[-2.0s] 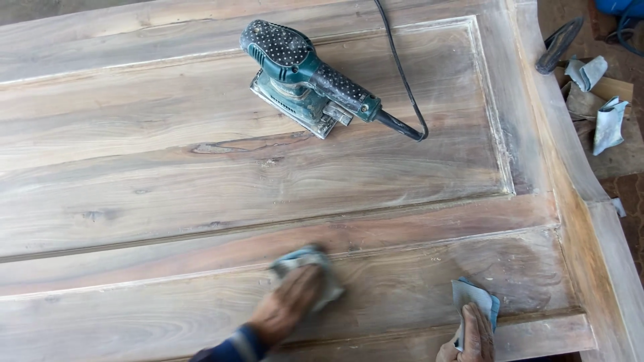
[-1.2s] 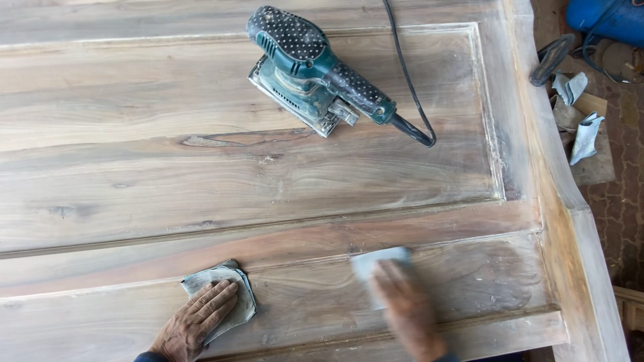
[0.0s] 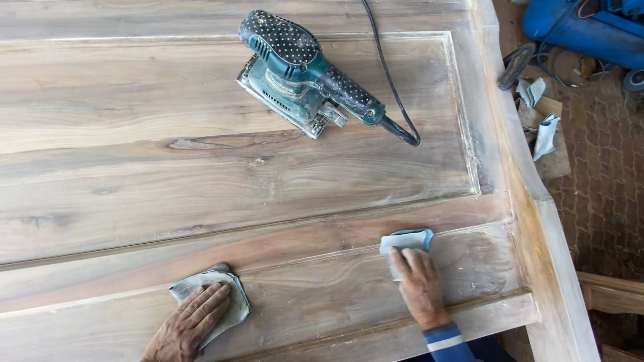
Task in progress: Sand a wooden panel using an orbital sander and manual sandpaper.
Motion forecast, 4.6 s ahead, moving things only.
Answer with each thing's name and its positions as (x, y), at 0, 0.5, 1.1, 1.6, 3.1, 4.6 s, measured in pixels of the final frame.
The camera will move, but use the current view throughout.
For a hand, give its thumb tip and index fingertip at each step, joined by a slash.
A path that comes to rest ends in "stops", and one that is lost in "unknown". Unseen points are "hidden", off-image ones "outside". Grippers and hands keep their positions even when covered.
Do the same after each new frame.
worn gray folded sandpaper: (211, 303) (206, 304) (209, 299) (405, 258) (193, 301) (65, 319)
light blue folded sandpaper: (406, 250) (406, 247) (341, 268) (477, 321) (372, 289) (323, 286)
left hand: (210, 326)/(227, 297) (209, 329)/(221, 298) (216, 327)/(227, 294) (393, 286)/(422, 263) (189, 324)/(210, 300) (41, 346)/(86, 311)
right hand: (400, 266)/(390, 248) (411, 270)/(396, 250) (342, 289)/(333, 270) (459, 334)/(465, 313) (359, 309)/(363, 276) (305, 291)/(313, 282)

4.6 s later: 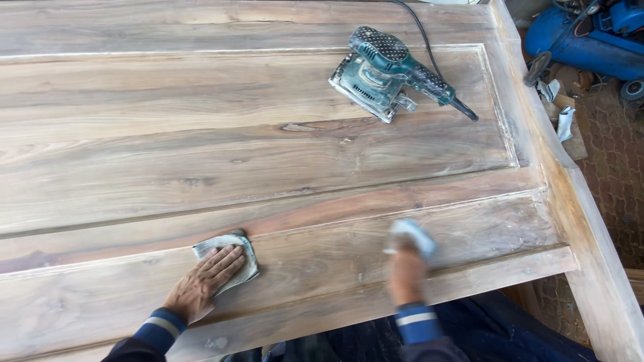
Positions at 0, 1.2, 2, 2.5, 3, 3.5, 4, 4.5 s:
worn gray folded sandpaper: (227, 260) (175, 276) (171, 280) (145, 284) (142, 287) (143, 284) (144, 282) (60, 298)
light blue folded sandpaper: (412, 241) (324, 251) (255, 269) (249, 268) (280, 260) (234, 269) (215, 277) (241, 260)
left hand: (209, 283)/(245, 254) (166, 297)/(194, 267) (161, 303)/(184, 274) (136, 307)/(162, 276) (134, 310)/(160, 278) (135, 306)/(159, 274) (136, 306)/(159, 274) (61, 330)/(74, 287)
right hand: (397, 246)/(401, 240) (326, 260)/(314, 245) (255, 277)/(245, 271) (247, 275)/(238, 265) (285, 262)/(276, 255) (234, 274)/(222, 263) (202, 284)/(201, 276) (233, 258)/(239, 267)

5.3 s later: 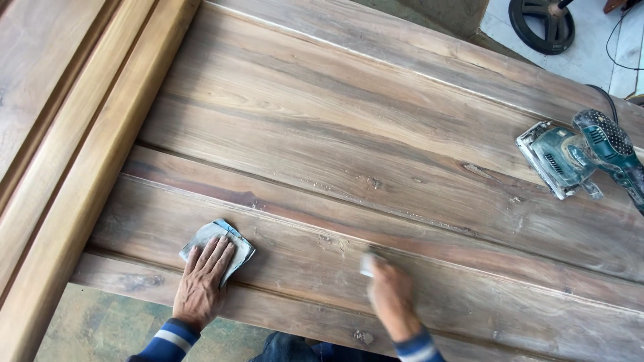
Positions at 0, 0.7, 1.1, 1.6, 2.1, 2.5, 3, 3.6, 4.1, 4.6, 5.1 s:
worn gray folded sandpaper: (218, 249) (214, 249) (212, 250) (210, 250) (213, 252) (327, 293) (340, 297) (344, 297) (342, 293) stops
light blue folded sandpaper: (372, 265) (335, 260) (425, 288) (309, 277) (319, 281) (498, 297) (454, 320) (522, 306) (516, 304) (511, 304) (434, 302)
left hand: (225, 277)/(233, 242) (220, 276)/(226, 242) (220, 275)/(225, 241) (217, 274)/(224, 243) (219, 276)/(226, 245) (332, 323)/(344, 289) (343, 326)/(353, 291) (349, 325)/(358, 292) (347, 321)/(356, 288) stops
right hand: (380, 267)/(368, 255) (328, 258)/(333, 241) (420, 287)/(422, 287) (300, 281)/(303, 273) (314, 295)/(313, 282) (501, 311)/(493, 293) (456, 337)/(448, 322) (513, 323)/(513, 301) (514, 316)/(510, 298) (500, 321)/(503, 299) (440, 314)/(429, 301)

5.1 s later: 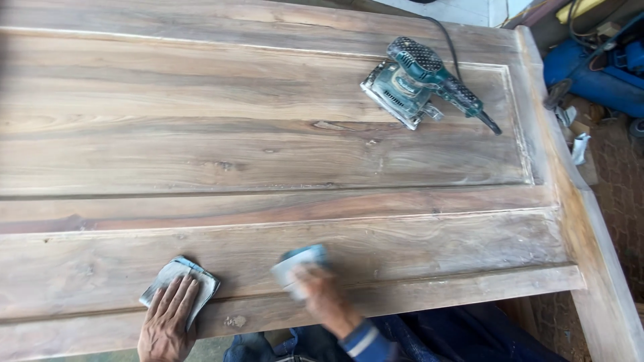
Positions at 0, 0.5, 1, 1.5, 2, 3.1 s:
worn gray folded sandpaper: (181, 289) (176, 287) (278, 252) (239, 278) (231, 278) (158, 285)
light blue folded sandpaper: (301, 269) (395, 250) (503, 261) (497, 259) (349, 268) (248, 273)
left hand: (193, 316)/(194, 279) (188, 319)/(193, 279) (282, 274)/(298, 246) (254, 304)/(261, 271) (238, 299)/(246, 269) (178, 312)/(174, 275)
right hand: (308, 279)/(294, 271) (394, 261)/(389, 246) (491, 258)/(488, 259) (485, 258)/(481, 257) (353, 281)/(342, 268) (257, 282)/(245, 270)

